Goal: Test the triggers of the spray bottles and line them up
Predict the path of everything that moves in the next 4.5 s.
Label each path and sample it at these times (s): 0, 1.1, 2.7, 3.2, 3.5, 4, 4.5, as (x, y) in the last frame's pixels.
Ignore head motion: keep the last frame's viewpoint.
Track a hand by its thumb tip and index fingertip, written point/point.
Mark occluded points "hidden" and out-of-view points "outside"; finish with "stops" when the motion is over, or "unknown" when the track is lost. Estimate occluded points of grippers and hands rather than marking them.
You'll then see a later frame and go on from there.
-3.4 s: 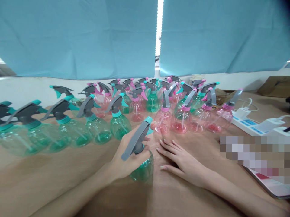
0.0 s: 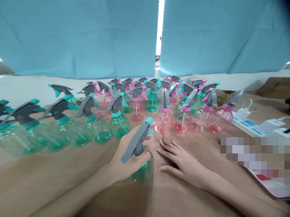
left hand: (148, 149)/(150, 142) (149, 149)/(155, 128) unknown

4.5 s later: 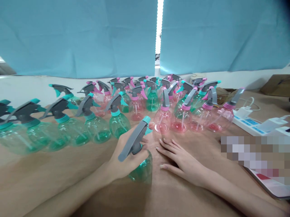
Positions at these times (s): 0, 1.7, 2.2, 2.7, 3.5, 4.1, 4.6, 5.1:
green spray bottle: (138, 156) (137, 156) hidden hidden (139, 143) (139, 119) (139, 117) (139, 117)
left hand: (146, 149)/(154, 128) (144, 148)/(148, 142) unknown
right hand: (162, 169)/(156, 148) (163, 169)/(156, 148) (163, 168)/(156, 148) (162, 169)/(156, 148) (137, 157)/(141, 133) (138, 129)/(141, 113) (145, 130)/(148, 113) (163, 121)/(170, 107)

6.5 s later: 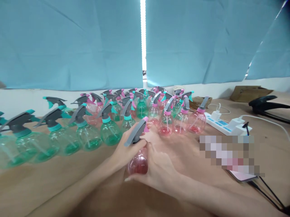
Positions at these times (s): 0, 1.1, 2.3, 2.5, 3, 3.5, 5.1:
pink spray bottle: (138, 152) (132, 152) (131, 153) (132, 153) stops
left hand: (144, 139)/(149, 124) (136, 142)/(136, 140) (138, 144)/(144, 136) (139, 143)/(144, 138) (138, 142)/(138, 139) (139, 142)/(143, 136) (143, 143)/(144, 126)
right hand: (129, 180)/(134, 144) (152, 163)/(150, 143) stops

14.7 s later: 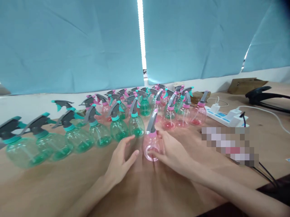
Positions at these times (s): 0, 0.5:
left hand: (137, 149)/(136, 138) (157, 175)/(156, 152)

